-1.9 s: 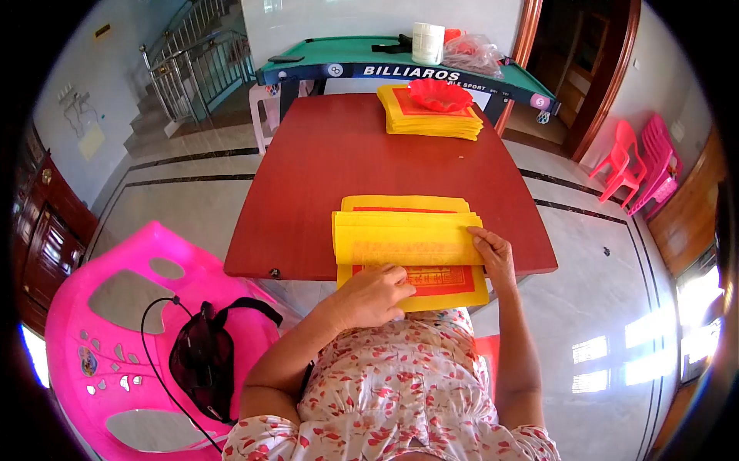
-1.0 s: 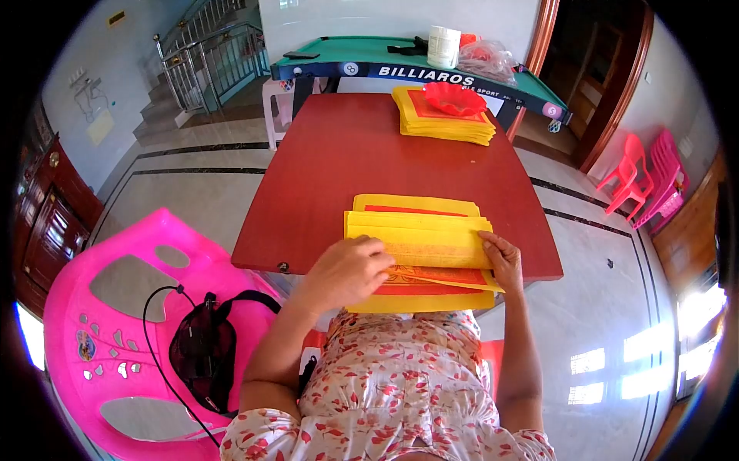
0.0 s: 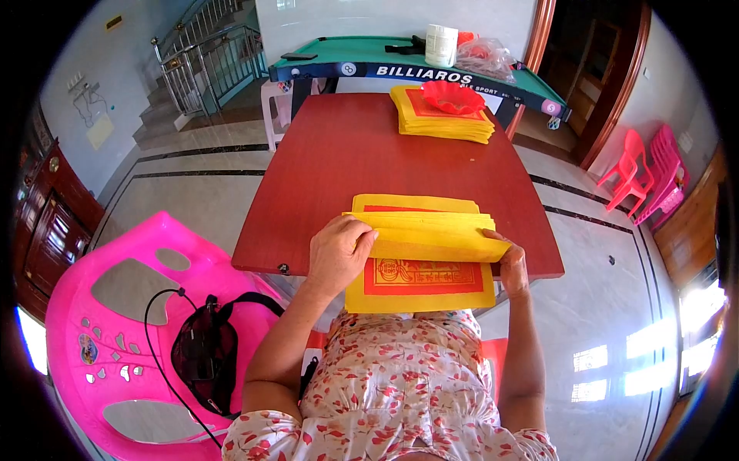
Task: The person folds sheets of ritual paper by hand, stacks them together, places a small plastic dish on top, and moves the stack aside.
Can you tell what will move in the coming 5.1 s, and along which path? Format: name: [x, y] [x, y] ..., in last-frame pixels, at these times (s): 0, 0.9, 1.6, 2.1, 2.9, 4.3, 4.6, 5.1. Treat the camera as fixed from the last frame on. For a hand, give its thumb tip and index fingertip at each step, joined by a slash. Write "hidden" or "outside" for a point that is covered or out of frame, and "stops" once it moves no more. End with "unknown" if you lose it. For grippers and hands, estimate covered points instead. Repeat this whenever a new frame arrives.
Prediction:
left hand: [373, 233]/[367, 231] [395, 312]/[422, 282] [393, 312]/[421, 281] [392, 310]/[417, 279] [370, 249]/[367, 244] [392, 315]/[415, 284] stops
right hand: [518, 254]/[483, 233] [485, 240]/[497, 210] [482, 243]/[487, 218] [482, 243]/[483, 222] [487, 244]/[481, 229] [481, 245]/[476, 231] stops

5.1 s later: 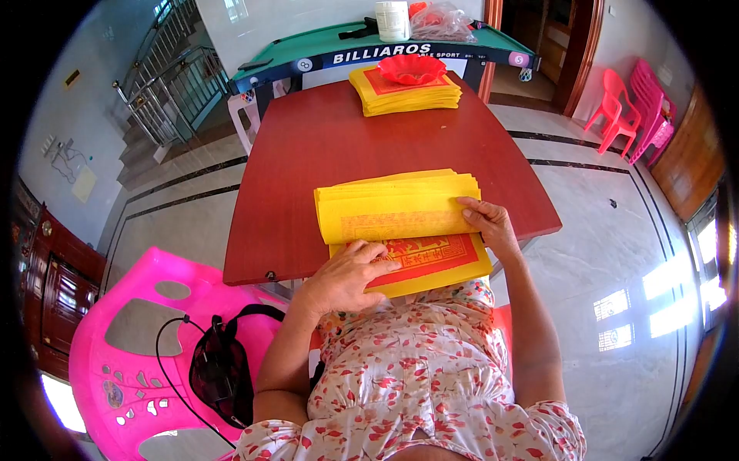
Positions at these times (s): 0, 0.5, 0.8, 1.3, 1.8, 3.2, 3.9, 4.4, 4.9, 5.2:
left hand: [379, 299]/[397, 264] [374, 286]/[385, 262] [349, 262]/[349, 254] [339, 234]/[335, 228] [337, 226]/[330, 227] [383, 295]/[400, 265] [353, 268]/[355, 257] [343, 240]/[340, 236] [341, 231]/[335, 229] [339, 228]/[333, 229]
right hand: [466, 210]/[456, 203] [465, 211]/[457, 203] [466, 211]/[457, 203] [479, 203]/[461, 203] [508, 194]/[465, 200] [465, 210]/[470, 178] [468, 209]/[459, 199] [473, 208]/[462, 202] [505, 193]/[464, 200] [477, 210]/[461, 206]

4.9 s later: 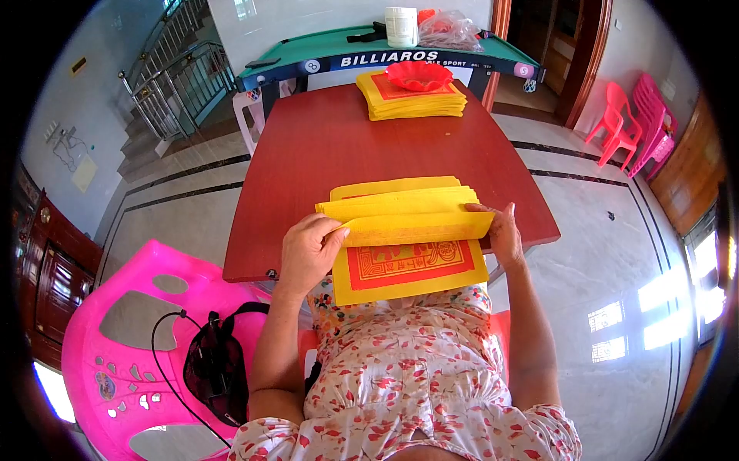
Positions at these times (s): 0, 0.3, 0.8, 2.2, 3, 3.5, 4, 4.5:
left hand: [346, 231]/[340, 230] [345, 229]/[338, 229] [382, 274]/[379, 264] [383, 291]/[394, 269] [354, 244]/[347, 240] [353, 237]/[345, 239] [349, 230]/[344, 229] [390, 301]/[400, 277]
right hand: [507, 201]/[466, 207] [480, 217]/[464, 212] [470, 218]/[463, 214] [469, 218]/[463, 215] [479, 211]/[466, 213] [511, 207]/[469, 207] [468, 222]/[461, 213] [469, 220]/[462, 213]

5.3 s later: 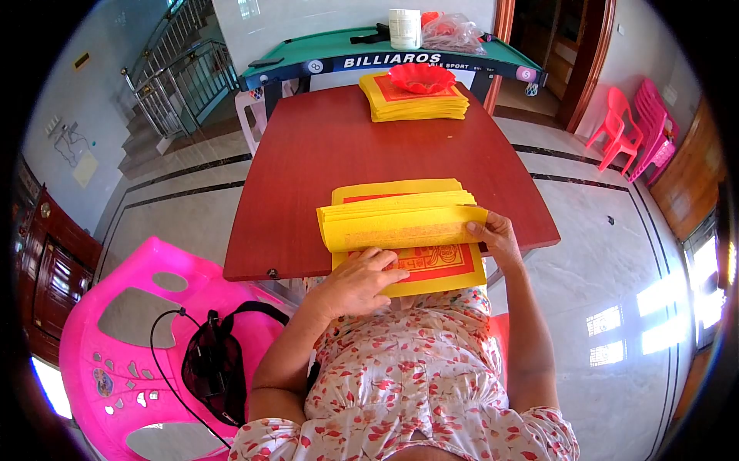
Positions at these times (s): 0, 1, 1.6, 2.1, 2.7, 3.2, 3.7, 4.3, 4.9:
left hand: [386, 303]/[404, 273] [377, 272]/[378, 260] [361, 245]/[356, 242] unknown
right hand: [470, 221]/[462, 214] [470, 221]/[464, 216] [488, 209]/[467, 210] [486, 225]/[467, 208] [470, 222]/[462, 217] [471, 221]/[463, 216] unknown

